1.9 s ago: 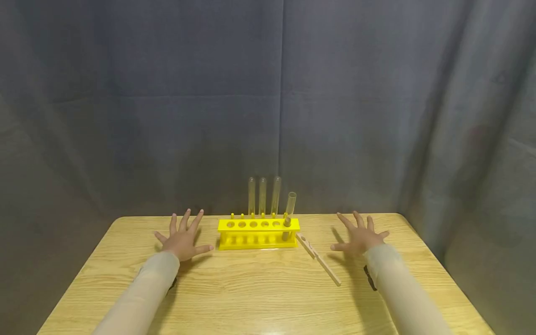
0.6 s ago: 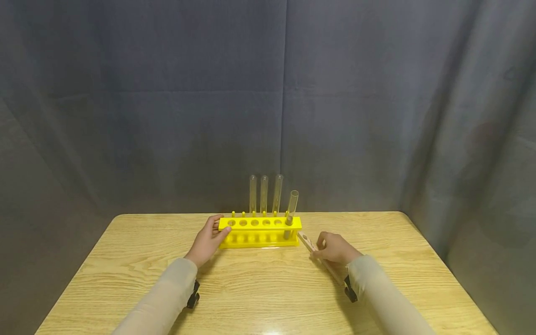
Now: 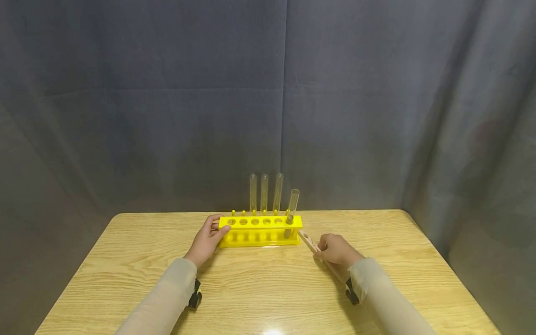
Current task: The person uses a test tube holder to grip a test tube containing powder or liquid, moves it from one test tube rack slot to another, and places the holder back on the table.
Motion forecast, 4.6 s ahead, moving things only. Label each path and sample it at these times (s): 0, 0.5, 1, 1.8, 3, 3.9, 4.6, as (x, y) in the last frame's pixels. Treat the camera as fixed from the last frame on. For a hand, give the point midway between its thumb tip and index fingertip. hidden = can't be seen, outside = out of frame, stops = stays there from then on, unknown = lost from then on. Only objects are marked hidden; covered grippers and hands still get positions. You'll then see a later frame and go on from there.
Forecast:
wooden test tube holder: (316, 249) (317, 248) (319, 246) (324, 224) (325, 210) (322, 204) (319, 200)
right hand: (316, 249) (317, 249) (321, 246) (326, 229) (329, 213) (327, 208) (324, 203)

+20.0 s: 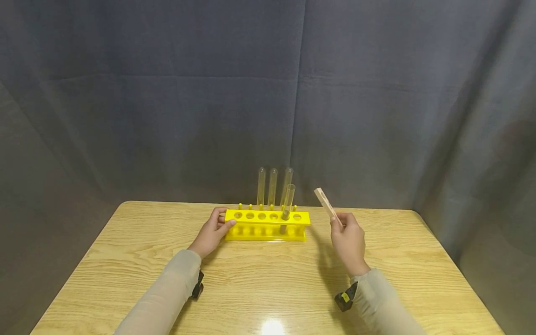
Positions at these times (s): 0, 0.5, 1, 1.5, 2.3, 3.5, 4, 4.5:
wooden test tube holder: (329, 209) (330, 213) (329, 217) (326, 224) (325, 234) (322, 243) stops
right hand: (332, 214) (332, 218) (331, 223) (328, 227) (325, 234) (324, 240) stops

